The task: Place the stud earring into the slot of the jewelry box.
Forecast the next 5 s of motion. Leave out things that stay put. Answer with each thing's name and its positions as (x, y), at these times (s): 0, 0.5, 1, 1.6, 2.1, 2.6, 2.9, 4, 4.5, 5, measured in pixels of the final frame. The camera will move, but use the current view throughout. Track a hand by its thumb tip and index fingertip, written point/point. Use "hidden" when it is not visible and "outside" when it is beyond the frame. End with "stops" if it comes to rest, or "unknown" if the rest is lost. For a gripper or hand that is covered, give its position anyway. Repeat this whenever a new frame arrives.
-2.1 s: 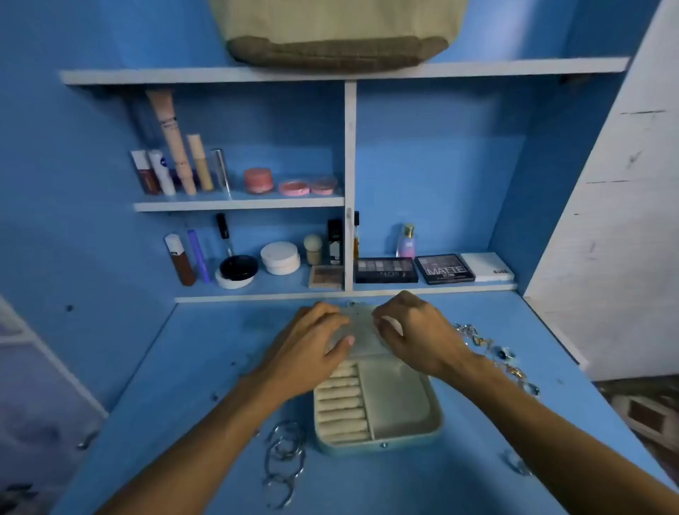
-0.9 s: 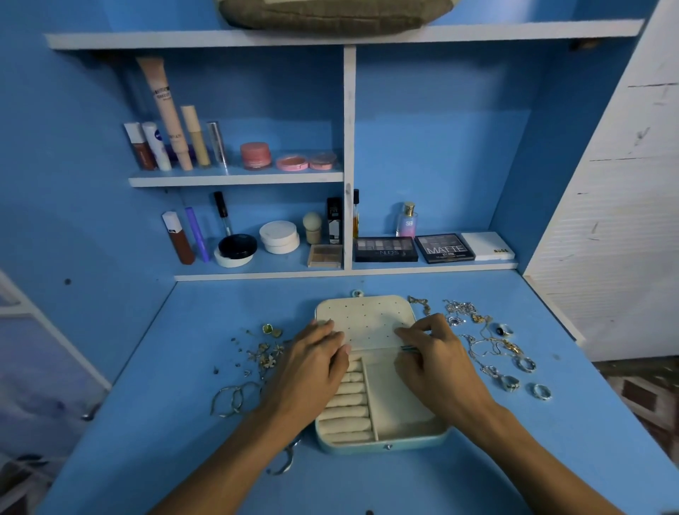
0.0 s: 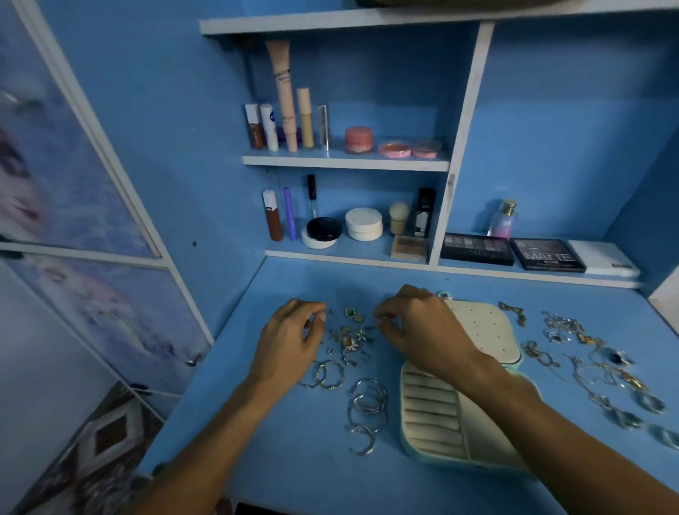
silver flower stud earring: hidden hidden hidden (362, 316) (362, 315) (371, 313) (357, 312) (360, 313) (460, 303) (500, 315)
left hand: (320, 315)/(323, 309) (321, 325)/(327, 314) (318, 320)/(325, 309) (332, 312)/(337, 304) (357, 314)/(361, 301) (365, 312)/(371, 301) (345, 308)/(349, 299) (331, 295)/(331, 300) (434, 293)/(429, 297) (467, 300)/(461, 304)
right hand: (382, 320)/(374, 316) (358, 337)/(353, 322) (363, 329)/(358, 331) (373, 319)/(369, 322) (369, 319)/(365, 317) (378, 320)/(371, 309) (366, 318)/(358, 311) (372, 319)/(363, 315) (464, 311)/(460, 308) (506, 322)/(503, 318)

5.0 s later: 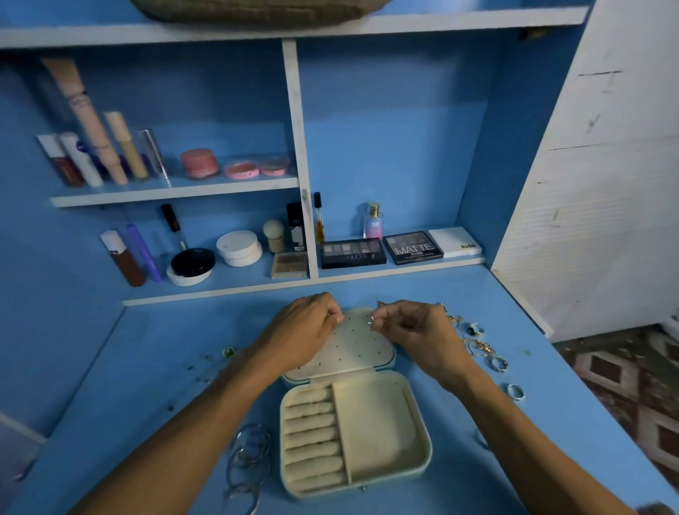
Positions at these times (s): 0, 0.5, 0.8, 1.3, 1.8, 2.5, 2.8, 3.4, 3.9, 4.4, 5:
silver flower stud earring: (370, 320) (370, 320) (374, 316) (372, 305) (375, 307) (374, 306) (373, 305) (388, 350) (385, 332) hidden hidden
left hand: (340, 311)/(337, 316) (351, 309)/(348, 313) (351, 297)/(347, 304) (349, 283)/(349, 290) (351, 281)/(350, 288) (353, 282)/(353, 287) (352, 284)/(352, 290) (374, 329)/(379, 323) (379, 308)/(383, 307) (376, 317)/(372, 307) (372, 314)/(363, 310)
right hand: (377, 325)/(373, 321) (377, 324)/(373, 321) (379, 314)/(375, 315) (378, 303)/(374, 305) (382, 306)/(375, 306) (381, 303)/(382, 299) (378, 301)/(380, 290) (391, 351)/(391, 345) (388, 333)/(391, 328) (383, 320)/(381, 316) (379, 322)/(372, 307)

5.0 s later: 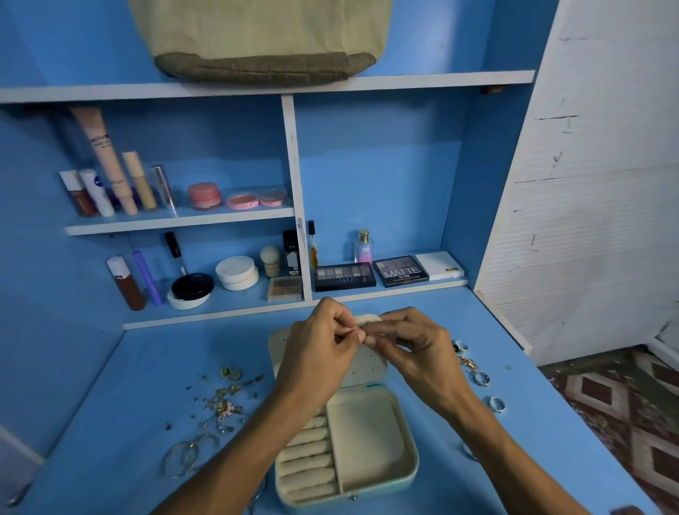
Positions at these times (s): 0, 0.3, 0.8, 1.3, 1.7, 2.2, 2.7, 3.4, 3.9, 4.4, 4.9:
teal jewelry box with cream lining: (343, 414) (343, 414) (342, 413) (344, 417) (351, 418) (340, 418) (336, 426) stops
left hand: (361, 330)/(352, 326) (357, 329)/(350, 320) (363, 337)/(362, 311) (378, 333)/(365, 323) (380, 386)/(369, 389) (368, 413)/(362, 425) stops
right hand: (368, 338)/(361, 324) (367, 336)/(359, 322) (374, 331)/(368, 328) (391, 328)/(391, 325) (397, 376)/(397, 373) (391, 411)/(381, 418) (386, 413)/(375, 425) (386, 413)/(375, 424) (386, 411)/(376, 420) (387, 411)/(377, 421) (386, 399)/(383, 409)

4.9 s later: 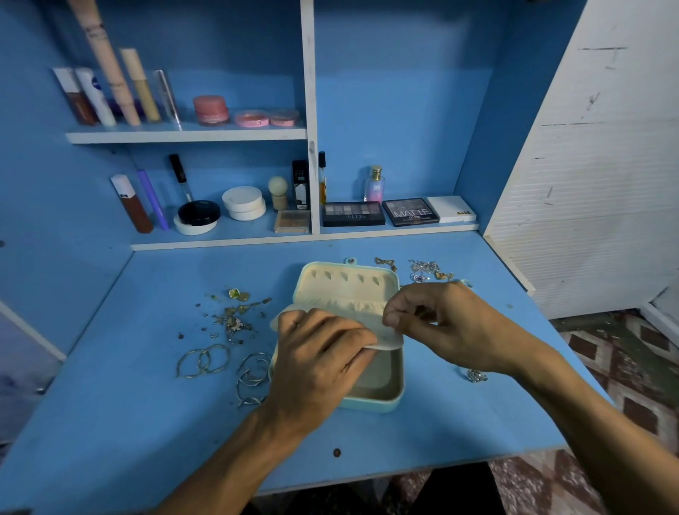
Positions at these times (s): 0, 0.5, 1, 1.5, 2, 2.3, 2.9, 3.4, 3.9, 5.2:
left hand: (375, 332)/(365, 338) (374, 329)/(367, 334) (378, 326)/(374, 323) (378, 328)/(374, 325) (375, 326)/(374, 325) (376, 327)/(370, 326) (375, 329)/(363, 331) (376, 327)/(364, 331) (376, 328)/(364, 333) (381, 324)/(368, 325)
right hand: (392, 317)/(389, 326) (390, 324)/(387, 325) (388, 312)/(385, 311) (395, 312)/(394, 313) (396, 317)/(387, 318) (392, 321)/(389, 319) (391, 331)/(384, 326) (394, 334)/(385, 327) (391, 338)/(383, 332) (395, 324)/(385, 332)

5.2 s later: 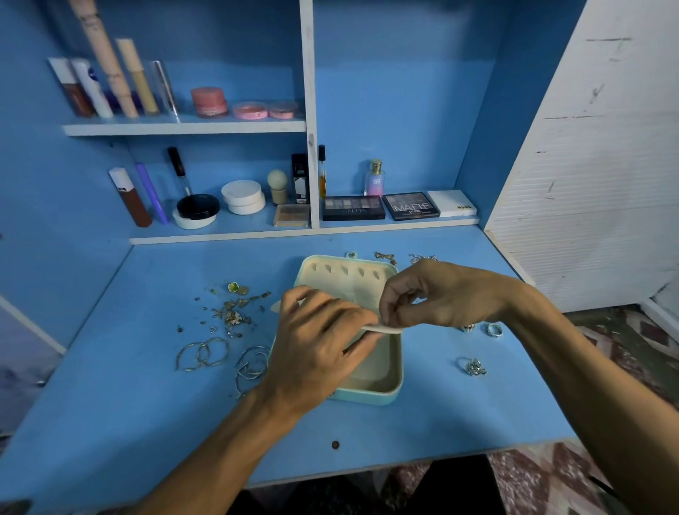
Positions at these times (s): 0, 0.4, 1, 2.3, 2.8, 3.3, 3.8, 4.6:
silver flower stud earring: hidden hidden (387, 292) hidden (382, 268) stops
left hand: (379, 317)/(366, 318) (379, 316)/(366, 315) (383, 291)/(361, 275) (327, 256)/(332, 245) (198, 295)/(206, 291) (189, 308)/(195, 298) stops
right hand: (394, 317)/(384, 326) (389, 318)/(385, 323) (398, 276)/(387, 276) (390, 258)/(386, 252) (263, 294)/(252, 291) (227, 318)/(229, 311) (266, 284)/(251, 284) (220, 302)/(212, 297)

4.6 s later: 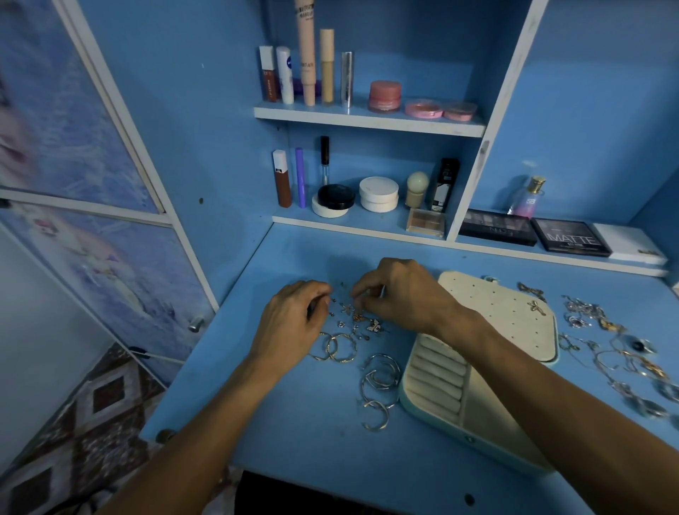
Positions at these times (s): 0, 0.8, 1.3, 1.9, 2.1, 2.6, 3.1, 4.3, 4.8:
teal jewelry box with cream lining: (483, 372) (483, 372) (483, 372) (483, 372) (483, 372) (483, 372) (483, 372) (483, 372) (494, 364)
silver flower stud earring: hidden (353, 283) (350, 274) (332, 276) (323, 270) (322, 274) (325, 277) (524, 297) (526, 290)
left hand: (324, 298)/(330, 290) (326, 295)/(333, 288) (348, 282)/(345, 266) (328, 284)/(330, 279) (320, 277)/(323, 275) (318, 279)/(321, 278) (321, 283)/(324, 282) (516, 292)/(519, 296) (518, 282)/(523, 287)
right hand: (356, 300)/(348, 293) (361, 282)/(356, 286) (355, 274)/(350, 278) (360, 267)/(353, 268) (360, 272)/(349, 273) (342, 286)/(344, 284) (348, 282)/(349, 281) (555, 296)/(535, 297) (566, 279)/(552, 276)

